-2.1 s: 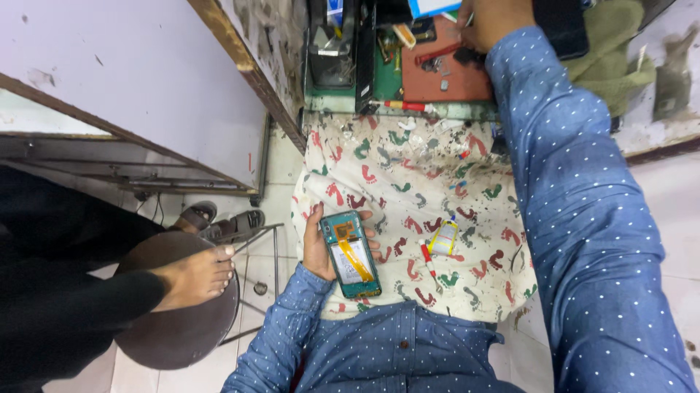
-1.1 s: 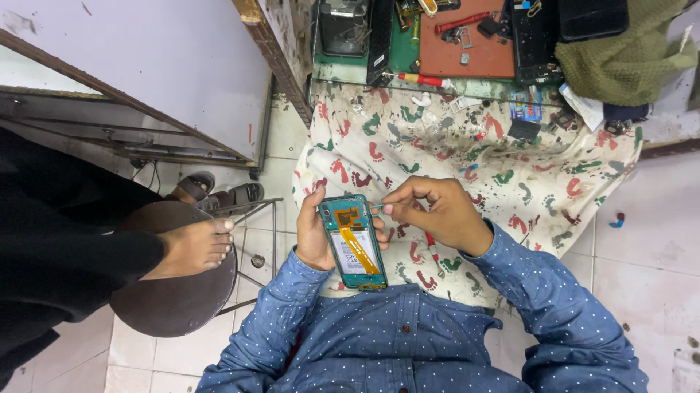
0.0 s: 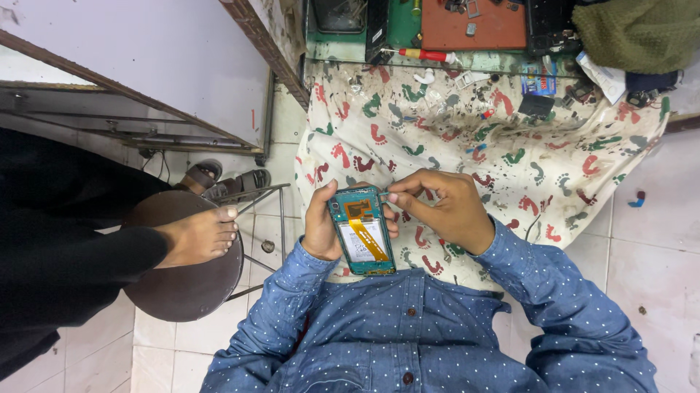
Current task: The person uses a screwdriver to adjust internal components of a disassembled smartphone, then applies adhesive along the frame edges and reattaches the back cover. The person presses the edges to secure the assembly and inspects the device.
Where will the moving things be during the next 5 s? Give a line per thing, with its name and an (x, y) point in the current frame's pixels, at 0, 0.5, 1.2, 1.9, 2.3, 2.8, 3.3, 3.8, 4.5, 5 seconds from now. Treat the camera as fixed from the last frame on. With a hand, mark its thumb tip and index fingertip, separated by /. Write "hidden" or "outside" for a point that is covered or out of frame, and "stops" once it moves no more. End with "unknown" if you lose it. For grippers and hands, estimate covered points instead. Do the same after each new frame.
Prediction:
teal smartphone body: (362, 230) (363, 236) (366, 237) (352, 214) (354, 214) (357, 215) (360, 214) (356, 214) (366, 215) (374, 213)
phone back cover, blue outside and black inside: (377, 31) (377, 31) (377, 31) (377, 31) (377, 31) (377, 27) (490, 103) (460, 94) (458, 215) (457, 212)
left hand: (329, 180)/(382, 192) (331, 183)/(381, 200) (337, 181)/(389, 187) (309, 169)/(353, 179) (310, 170)/(354, 178) (314, 172)/(357, 178) (321, 167)/(364, 176) (317, 168)/(359, 177) (324, 171)/(367, 179) (326, 173)/(378, 170)
right hand: (397, 198)/(395, 189) (399, 204)/(383, 173) (392, 207)/(373, 191) (428, 172)/(418, 178) (480, 123)/(475, 112) (386, 29)/(390, 7) (510, 149)/(494, 95) (506, 104)/(467, 107) (505, 204)/(453, 187) (483, 221)/(462, 188)

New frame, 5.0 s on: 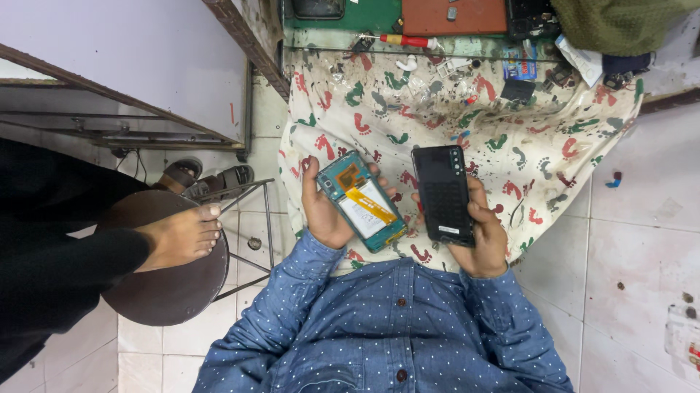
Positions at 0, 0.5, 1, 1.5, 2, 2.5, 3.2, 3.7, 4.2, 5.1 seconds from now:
teal smartphone body: (361, 202) (392, 207) (390, 210) (390, 209) (397, 208) (406, 223) (400, 223) (392, 216) (395, 219) (383, 208)
phone back cover, blue outside and black inside: (443, 194) (393, 208) (388, 209) (387, 206) (391, 207) (399, 226) (395, 223) (391, 216) (387, 219) (380, 208)
left hand: (310, 162)/(363, 158) (329, 181)/(392, 150) (325, 191)/(387, 155) (323, 193)/(395, 159) (404, 198)/(416, 168) (435, 222)/(436, 186) (362, 184)/(419, 173) (367, 198)/(418, 187) (370, 216)/(424, 185) (332, 161)/(395, 158)
right hand: (469, 205)/(448, 174) (391, 249)/(391, 231) (389, 250)/(386, 234) (392, 248)/(384, 231) (408, 248)/(400, 230) (395, 219)/(394, 202) (398, 228)/(408, 202) (390, 236)/(395, 228) (405, 218)/(411, 212) (479, 207)/(479, 179)

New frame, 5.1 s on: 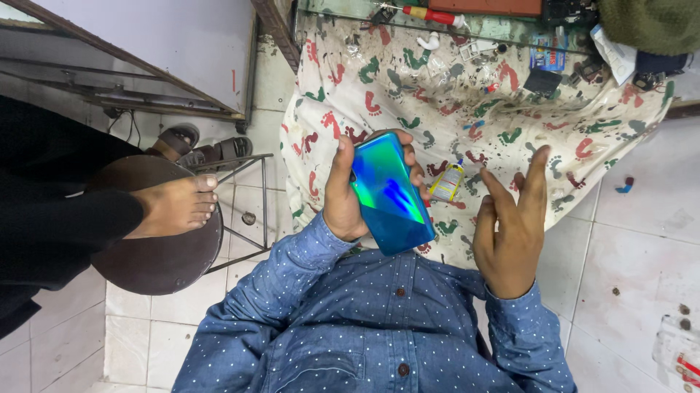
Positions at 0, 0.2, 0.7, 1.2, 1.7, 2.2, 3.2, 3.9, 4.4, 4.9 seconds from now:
teal smartphone body: (390, 193) (393, 199) (388, 201) (372, 201) (378, 192) (376, 179) (380, 206) (388, 219) (358, 187) (366, 181)
phone back cover, blue outside and black inside: (390, 193) (393, 199) (388, 201) (372, 201) (380, 195) (378, 183) (382, 214) (370, 200) (362, 191) (370, 183)
left hand: (340, 137)/(408, 139) (353, 149)/(409, 144) (353, 154)/(394, 149) (359, 163)/(373, 167) (376, 177)/(372, 178) (377, 164)/(375, 163) (380, 193)/(382, 191) (410, 232)/(379, 210) (347, 180)/(338, 170) (357, 162)/(346, 159)
right hand: (492, 200)/(497, 170) (457, 207)/(469, 182) (497, 194)/(481, 167) (443, 121)/(445, 93) outside outside (391, 209)/(404, 175) (405, 209)/(398, 149) (401, 33)/outside outside

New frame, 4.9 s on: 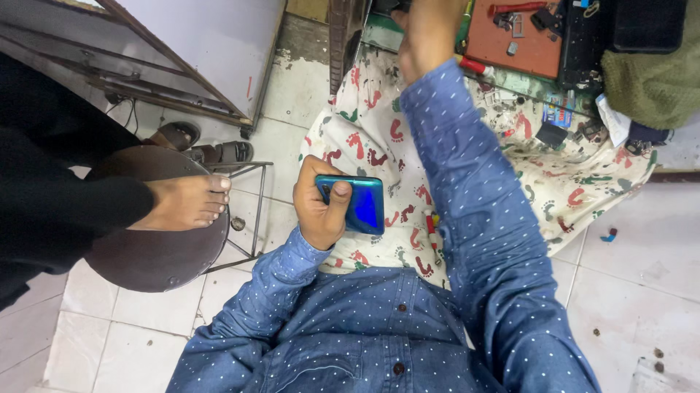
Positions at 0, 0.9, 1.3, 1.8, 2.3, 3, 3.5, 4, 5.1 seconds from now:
teal smartphone body: (352, 203) (360, 205) (363, 213) (371, 230) (381, 233) (387, 232) (391, 238) (373, 246) (411, 205)
phone back cover, blue outside and black inside: (355, 205) (360, 206) (363, 215) (372, 234) (381, 236) (387, 234) (391, 241) hidden (411, 207)
left hand: (347, 184)/(336, 180) (373, 182)/(333, 135) (385, 199)/(335, 133) (392, 215)/(344, 152) (397, 225)/(356, 166) (396, 231)/(383, 186) (397, 244)/(398, 220) (381, 249)/(388, 245) (318, 206)/(322, 190)
right hand: outside (399, 14)/(408, 15) (385, 182)/(363, 183) (374, 220)/(373, 206) (381, 221)/(387, 199) (404, 212)/(450, 152) (418, 218)/(473, 172) (403, 259)/(426, 189) (448, 213)/(495, 186)

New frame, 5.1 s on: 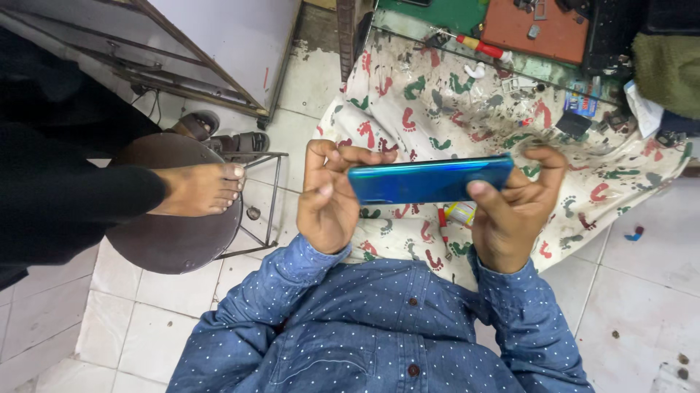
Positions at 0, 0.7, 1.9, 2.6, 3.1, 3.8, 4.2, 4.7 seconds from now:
teal smartphone body: (430, 180) (433, 220) (414, 198) (387, 182) (391, 199) (406, 200) (391, 197) (366, 188)
left hand: (335, 180)/(339, 165) (431, 226)/(436, 197) (411, 203)/(414, 189) (386, 183)/(386, 168) (396, 197)/(397, 182) (398, 204)/(402, 190) (388, 201)/(380, 184) (358, 177)/(355, 166)
right hand: (468, 189)/(518, 161) (436, 223)/(445, 207) unknown

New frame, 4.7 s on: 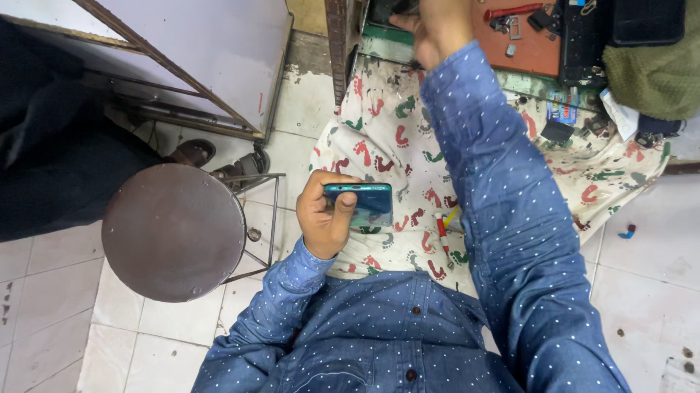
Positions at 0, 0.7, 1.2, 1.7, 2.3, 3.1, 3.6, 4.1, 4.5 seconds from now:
teal smartphone body: (360, 203) (377, 207) (380, 233) (399, 234) (410, 250) (396, 244) (372, 212) (371, 205) (374, 210)
phone back cover, blue outside and black inside: hidden (377, 209) (380, 235) (397, 237) (408, 253) (396, 247) (372, 213) (371, 206) (374, 211)
left hand: (352, 193)/(349, 183) (385, 201)/(368, 178) (391, 215)/(351, 156) (405, 245)/(370, 180) (405, 258)/(400, 238) (393, 254)/(390, 234) (367, 206)/(364, 202) (369, 192)/(368, 187) (378, 198)/(372, 196)
right hand: outside (405, 104)/(407, 111) (380, 223)/(373, 207) (397, 231)/(453, 168) (436, 230)/(465, 178) (390, 208)/(385, 169) unknown

